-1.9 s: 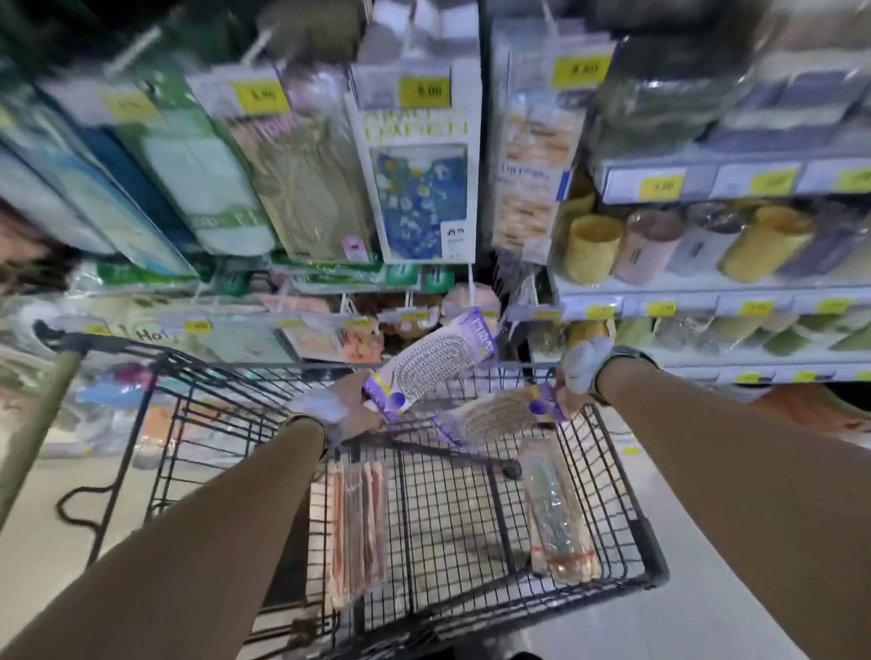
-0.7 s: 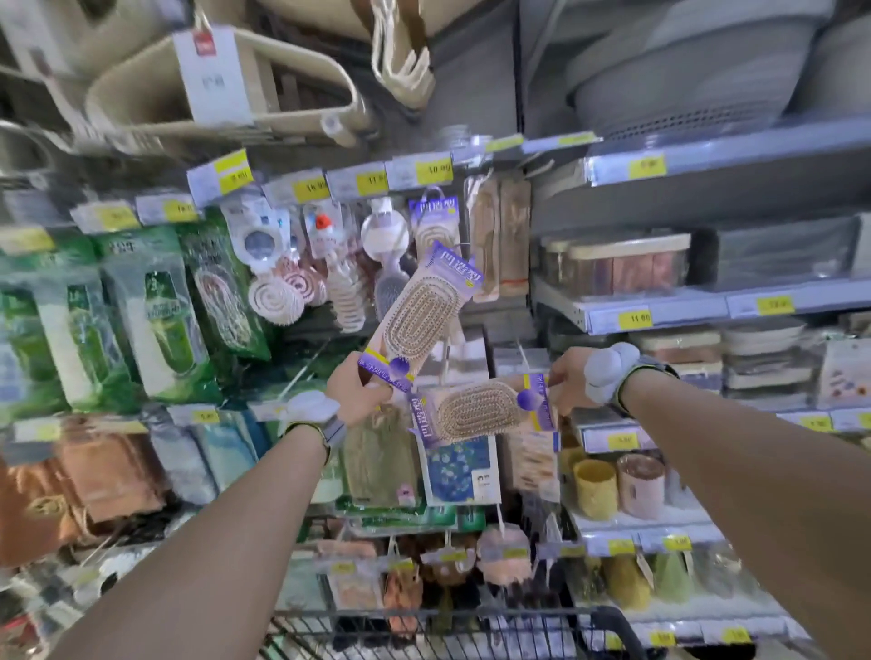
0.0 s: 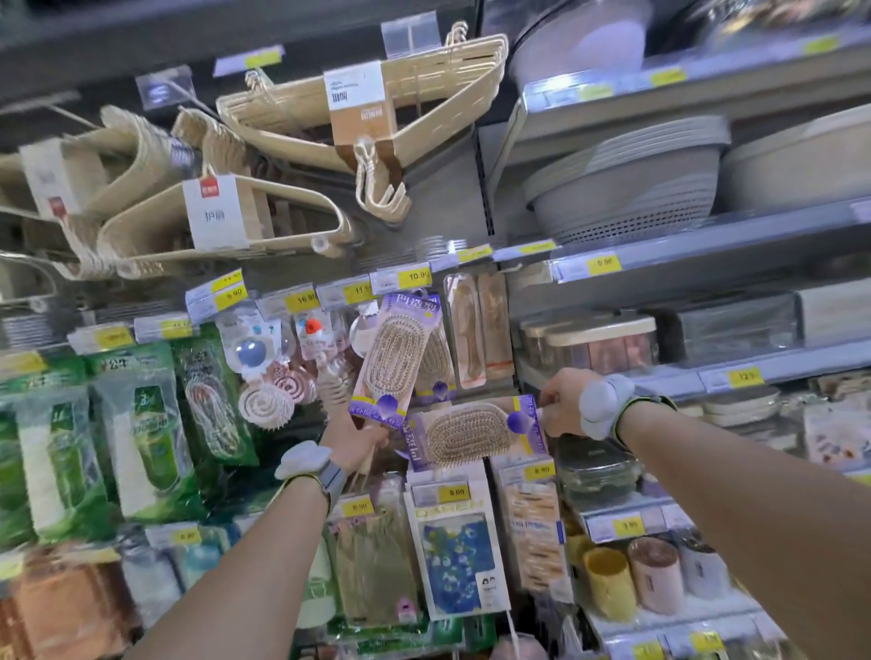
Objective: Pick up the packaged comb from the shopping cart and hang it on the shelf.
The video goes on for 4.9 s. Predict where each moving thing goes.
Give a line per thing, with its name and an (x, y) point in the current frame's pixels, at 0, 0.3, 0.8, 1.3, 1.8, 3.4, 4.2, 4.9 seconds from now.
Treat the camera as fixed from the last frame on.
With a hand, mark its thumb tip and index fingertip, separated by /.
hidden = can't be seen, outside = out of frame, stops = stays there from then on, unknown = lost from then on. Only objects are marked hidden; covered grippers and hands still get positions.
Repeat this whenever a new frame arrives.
beige hairbrush with purple card: (395, 359) (392, 353) (406, 350) (423, 362) (423, 362) hidden hidden hidden
beige hairbrush with purple card: (472, 431) (470, 428) (508, 408) (492, 352) (460, 349) (439, 345) (428, 353) (428, 353)
left hand: (393, 429)/(383, 431) (391, 426)/(387, 423) (420, 406)/(403, 418) (408, 416)/(385, 415) (389, 339)/(392, 306) (383, 339)/(381, 298) (405, 407)/(404, 367) (450, 532)/(440, 553)
right hand: (554, 414)/(544, 406) (556, 414)/(544, 406) (577, 400)/(585, 400) (551, 381)/(559, 391) (511, 394)/(515, 396) (441, 393)/(447, 416) (453, 448)/(462, 461) (498, 550)/(504, 572)

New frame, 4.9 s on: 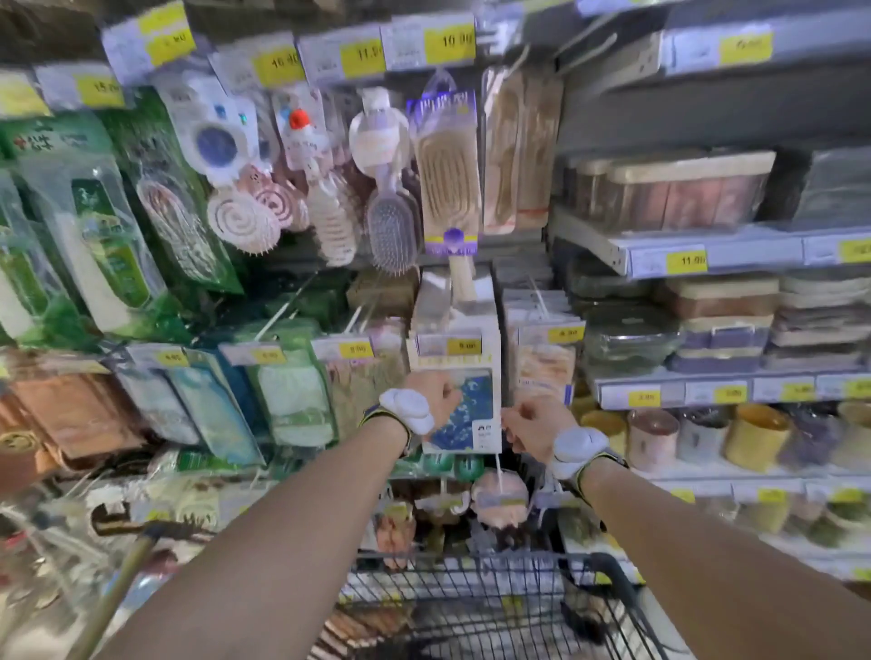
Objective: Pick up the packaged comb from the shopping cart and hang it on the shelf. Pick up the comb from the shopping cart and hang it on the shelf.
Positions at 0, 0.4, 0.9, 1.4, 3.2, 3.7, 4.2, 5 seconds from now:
packaged mint green comb: hidden outside outside outside hidden outside (455, 637) (494, 407)
packaged beige comb: hidden hidden hidden hidden outside outside (544, 571) (572, 343)
left hand: (456, 388)/(444, 406) (464, 512)/(452, 530) (478, 639)/(471, 658) outside unknown
right hand: (506, 410)/(510, 432) (532, 534)/(546, 552) outside outside outside outside (565, 615)/(552, 581) (592, 365)/(568, 320)

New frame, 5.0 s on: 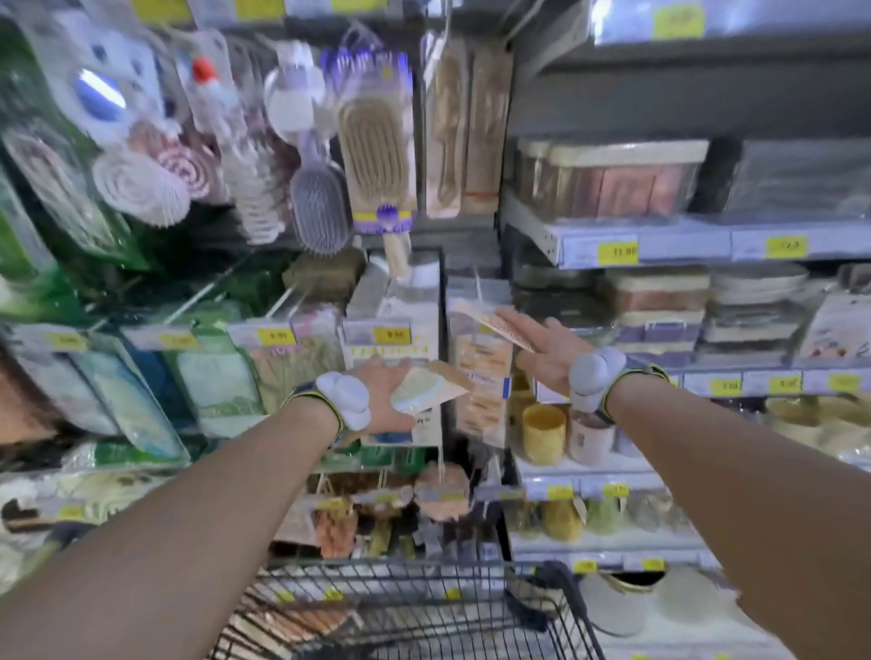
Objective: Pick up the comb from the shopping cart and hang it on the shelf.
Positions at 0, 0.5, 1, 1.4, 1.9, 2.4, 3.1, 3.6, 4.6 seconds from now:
packaged mint green comb: (415, 393) (420, 271) (425, 164) (421, 121) (409, 101) (439, 84) (511, 67) (495, 70) (509, 130)
packaged beige comb: (497, 327) (529, 164) (587, 36) (568, 56) (526, 118) (511, 104) (539, 107) (539, 107) hidden
left hand: (415, 421)/(412, 358) (425, 288)/(445, 235) (432, 190)/(438, 108) (426, 145)/(423, 55) (418, 121)/(401, 37) (454, 112)/(431, 34) (512, 101)/(512, 1) (505, 96)/(498, 8) (522, 132)/(494, 67)
right hand: (519, 351)/(499, 303) (528, 209)/(530, 123) (547, 84)/outside (514, 82)/(562, 17) (488, 106)/(516, 100) (515, 126)/(520, 117) outside/(615, 12) (593, 8)/outside (597, 3)/outside

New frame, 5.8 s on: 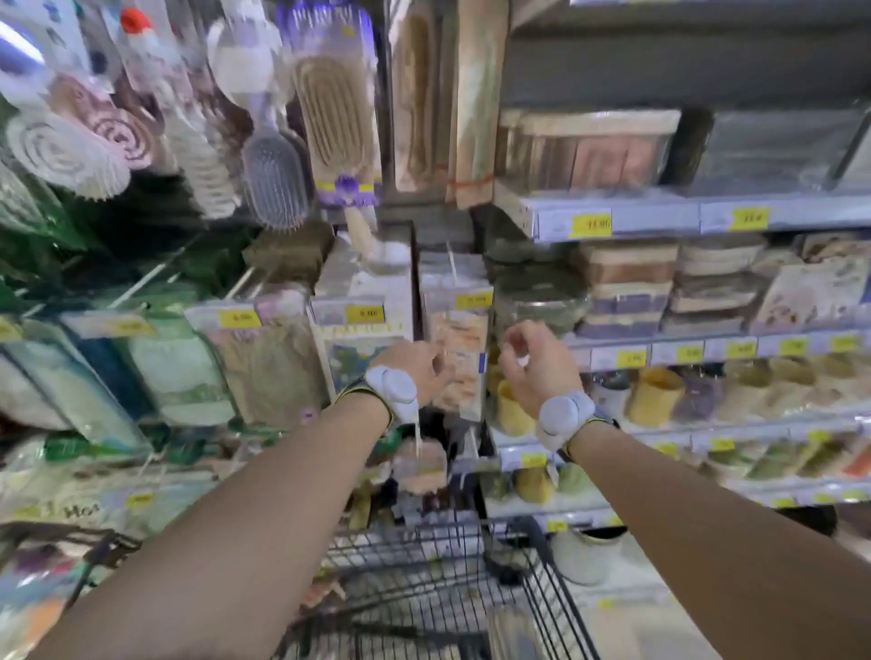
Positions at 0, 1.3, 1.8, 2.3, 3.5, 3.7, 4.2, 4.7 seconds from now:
packaged light blue comb: hidden outside outside outside (480, 640) (458, 604) (407, 504) (400, 404)
packaged light blue comb: hidden hidden hidden hidden (519, 622) (508, 626) (493, 469) (463, 338)
left hand: (450, 366)/(433, 380) outside outside outside (463, 638)/(466, 629) (447, 589)/(451, 592) (403, 488)/(404, 501) (403, 439)/(373, 405)
right hand: (506, 346)/(507, 344) outside unknown

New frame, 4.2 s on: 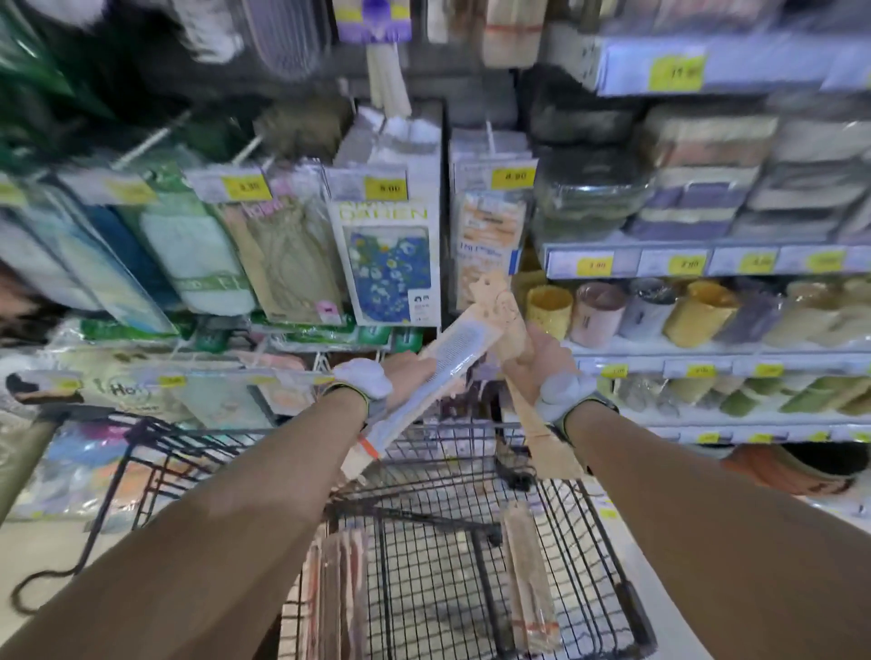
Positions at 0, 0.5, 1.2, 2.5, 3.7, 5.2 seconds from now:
packaged light blue comb: (425, 388) (421, 282) (447, 29) outside outside outside
packaged light blue comb: (517, 361) (497, 209) outside outside outside outside
left hand: (421, 371)/(421, 383) (422, 315)/(391, 280) (447, 60)/outside outside outside outside
right hand: (511, 357)/(517, 328) (542, 241)/(511, 173) outside outside outside outside

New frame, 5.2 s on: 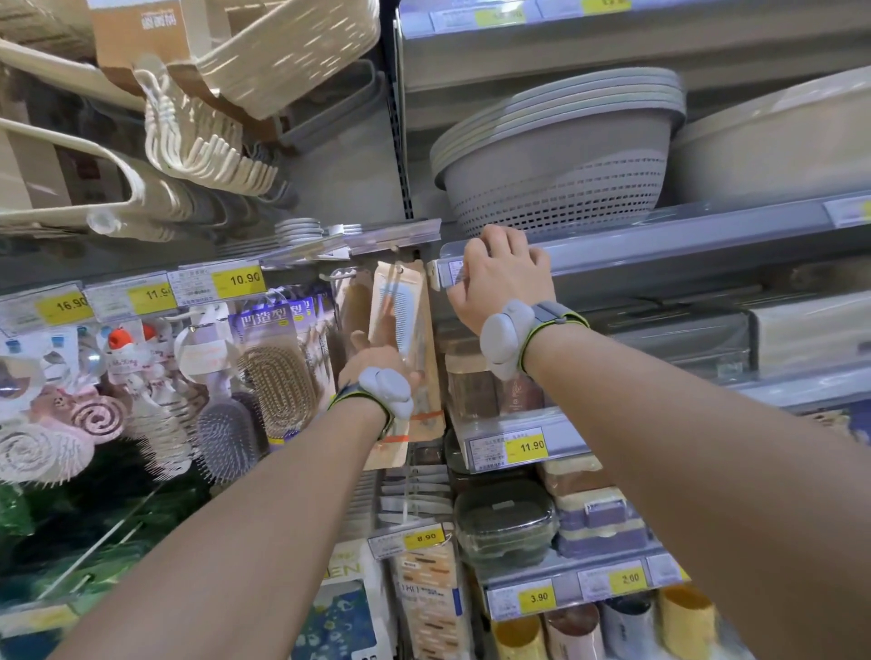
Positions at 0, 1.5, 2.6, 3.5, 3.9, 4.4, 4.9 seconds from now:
left hand: (414, 368)/(383, 336) (365, 554)/(348, 535) outside outside outside outside outside
right hand: (463, 278)/(474, 258) (469, 548)/(474, 540) outside outside outside outside outside

